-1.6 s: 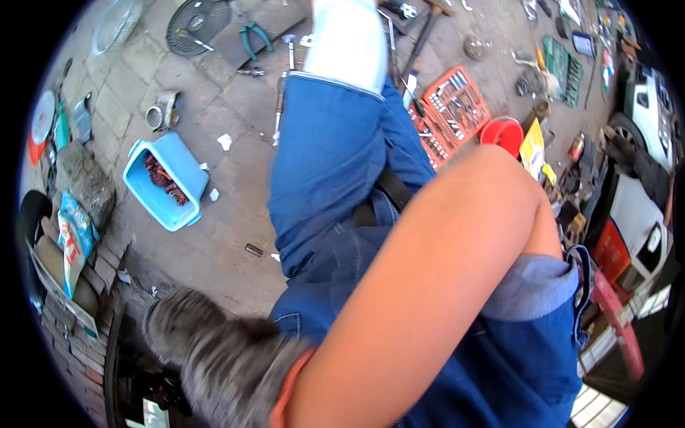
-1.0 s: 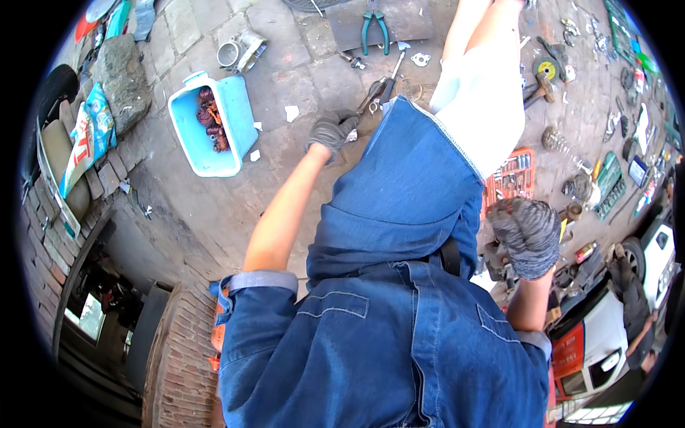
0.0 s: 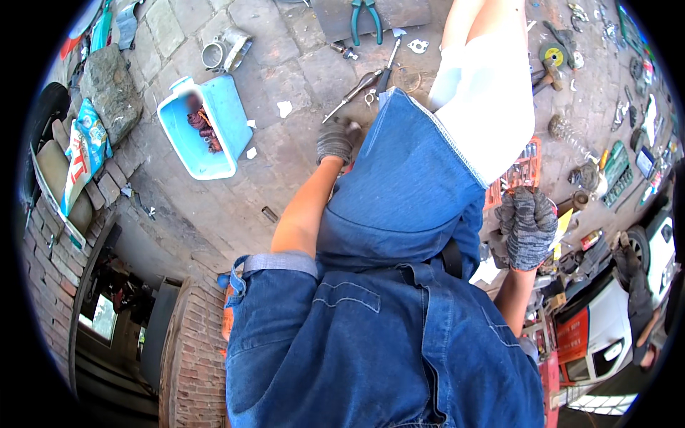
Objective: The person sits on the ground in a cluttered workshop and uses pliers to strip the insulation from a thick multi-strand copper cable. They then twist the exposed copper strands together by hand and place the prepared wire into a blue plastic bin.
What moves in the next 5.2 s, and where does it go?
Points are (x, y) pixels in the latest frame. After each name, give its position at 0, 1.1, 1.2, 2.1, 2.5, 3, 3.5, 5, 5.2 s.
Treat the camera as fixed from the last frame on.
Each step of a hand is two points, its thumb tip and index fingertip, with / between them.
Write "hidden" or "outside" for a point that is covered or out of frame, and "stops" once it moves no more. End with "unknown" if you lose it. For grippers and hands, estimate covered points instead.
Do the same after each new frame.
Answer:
bundle of copper wire strands: (520, 189) (541, 183) (545, 186) (552, 190) (551, 188) (548, 185) hidden (371, 254) (382, 240)
left hand: (356, 128)/(348, 123) (370, 109)/(370, 101) (362, 119)/(360, 117) (347, 135)/(343, 132) (333, 120)/(336, 122) (354, 139)/(353, 138) (359, 128)/(357, 127) (328, 253)/(323, 242) (334, 266)/(329, 252)
right hand: (520, 195)/(513, 197) (529, 192)/(530, 184) (534, 196)/(535, 188) (542, 197)/(544, 189) (539, 193)/(542, 184) (539, 190)/(542, 180) (538, 189)/(537, 184) (366, 275)/(360, 274) (378, 258)/(367, 256)

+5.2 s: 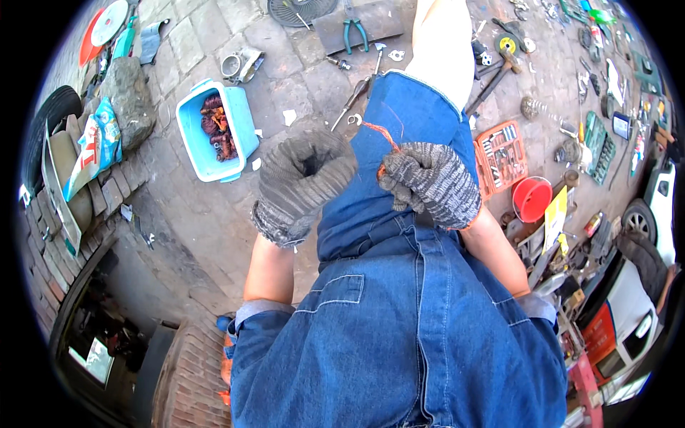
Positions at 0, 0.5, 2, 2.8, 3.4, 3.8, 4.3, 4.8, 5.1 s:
bundle of copper wire strands: (392, 146) (383, 183) (386, 162) (386, 171) (376, 168) (376, 173) (378, 171) (380, 165) (393, 159)
left hand: (350, 169)/(345, 159) (378, 177)/(384, 168) (356, 155)/(348, 146) (367, 164)/(366, 149) (357, 163)/(362, 147) (355, 171)/(360, 157) (368, 170)/(371, 155) (365, 158)/(368, 143) (335, 159)/(316, 124)
right hand: (391, 160)/(380, 175) (392, 184)/(378, 199) (395, 196)/(418, 146) (428, 147)/(416, 145) (454, 129)/(436, 116) (389, 174)/(372, 149) (387, 177)/(371, 181) (390, 177)/(379, 184) (415, 169)/(403, 179)

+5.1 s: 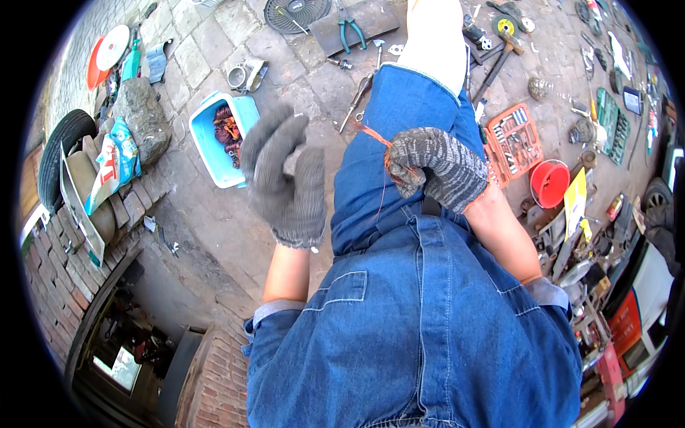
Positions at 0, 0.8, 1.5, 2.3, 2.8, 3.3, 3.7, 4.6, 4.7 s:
bundle of copper wire strands: (385, 148) (398, 149) (507, 99) (494, 98) (408, 105) (398, 137) (412, 171) (406, 175) (404, 176)
left hand: (325, 152)/(305, 121) (294, 136)/(289, 126) (344, 131)/(337, 131) (345, 112)/(340, 114) (313, 121)/(315, 108) (383, 146)/(388, 126) (397, 149)/(407, 136) (376, 149)/(396, 134) (373, 150)/(398, 138)
right hand: (408, 155)/(397, 166) (419, 161)/(408, 170) (513, 91)/(493, 93) (501, 96)/(492, 93) (415, 120)/(414, 127) (402, 163)/(404, 154) (425, 181)/(406, 167) (438, 173)/(403, 165) (432, 170)/(400, 167)

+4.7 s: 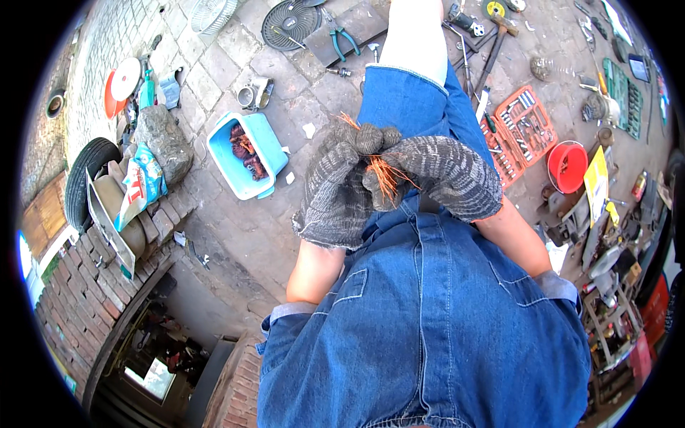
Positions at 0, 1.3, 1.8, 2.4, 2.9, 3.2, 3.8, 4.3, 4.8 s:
bundle of copper wire strands: (380, 168) (382, 160) (378, 159) (384, 125) (391, 85) (406, 105) (343, 104) (355, 138) (385, 172)
left hand: (343, 147)/(371, 134) (366, 151)/(380, 137) (361, 156)/(368, 141) (303, 139)/(301, 137) (295, 133)/(290, 133) (294, 133)/(290, 138) (308, 131)/(313, 124) (343, 144)/(347, 121) (388, 168)/(367, 115)
right hand: (406, 159)/(378, 160) (388, 179)/(373, 183) (389, 183)/(374, 177) (388, 128)/(391, 140) (394, 83)/(390, 103) (402, 125)/(402, 121) (346, 128)/(343, 122) (365, 168)/(354, 164) (410, 189)/(384, 181)

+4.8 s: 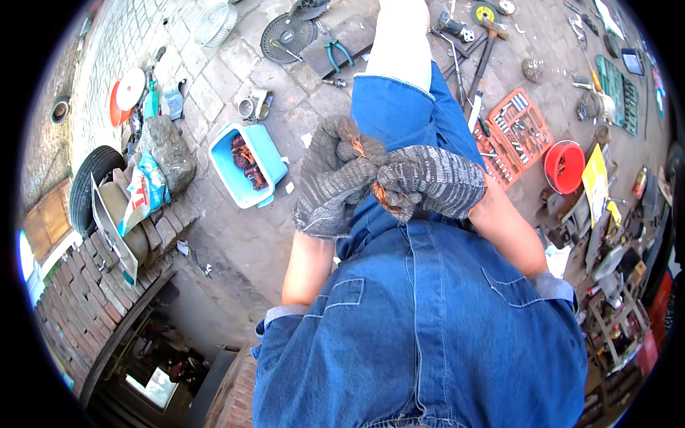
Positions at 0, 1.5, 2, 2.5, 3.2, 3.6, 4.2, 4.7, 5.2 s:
bundle of copper wire strands: (369, 171) (331, 171) (302, 156) (290, 153) (362, 174) (361, 176) (348, 146) (398, 195) (390, 181)
left hand: (370, 166)/(351, 119) (324, 144)/(318, 132) (281, 148)/(286, 141) (274, 149)/(284, 136) (343, 169)/(328, 132) (351, 160)/(330, 139) (355, 151)/(346, 130) (372, 187)/(381, 168) (350, 199)/(353, 192)
right hand: (394, 187)/(369, 179) (363, 137)/(353, 146) (411, 115)/(421, 139) (513, 88)/(512, 106) (369, 151)/(350, 162) (374, 158)/(347, 180) (373, 173)/(375, 159) (408, 189)/(394, 188) (421, 190)/(414, 177)

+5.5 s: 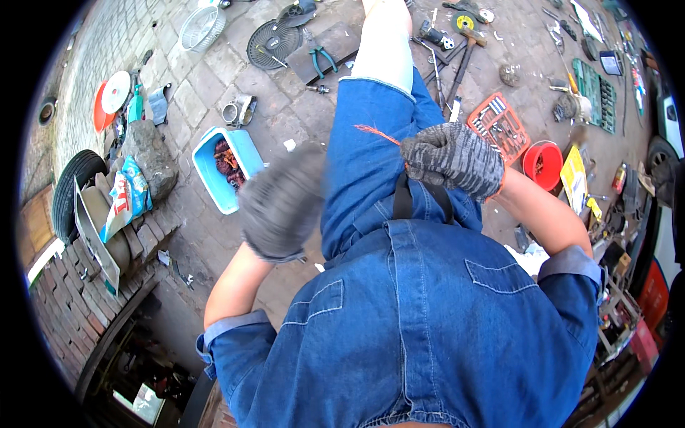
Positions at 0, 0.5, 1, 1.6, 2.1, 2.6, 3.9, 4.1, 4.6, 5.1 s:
bundle of copper wire strands: (394, 141) (404, 213) (400, 175) (409, 197) (403, 231) (412, 173) (396, 185) (410, 161) (392, 202) (388, 170)
left hand: (320, 181)/(322, 157) (356, 191)/(380, 169) (367, 199)/(372, 192) (358, 215)/(387, 192) (367, 215)/(394, 196) (377, 208)/(376, 200) (366, 219)/(367, 204) (361, 195)/(358, 177) (350, 191)/(389, 178) (366, 190)/(363, 180)
right hand: (412, 156)/(400, 156) (412, 187)/(393, 206) (434, 196)/(409, 175) (416, 199)/(393, 190) (410, 227)/(399, 227) (441, 192)/(413, 173) (426, 201)/(406, 183) (425, 176)/(423, 152) (407, 187)/(395, 216) (410, 190)/(401, 173)

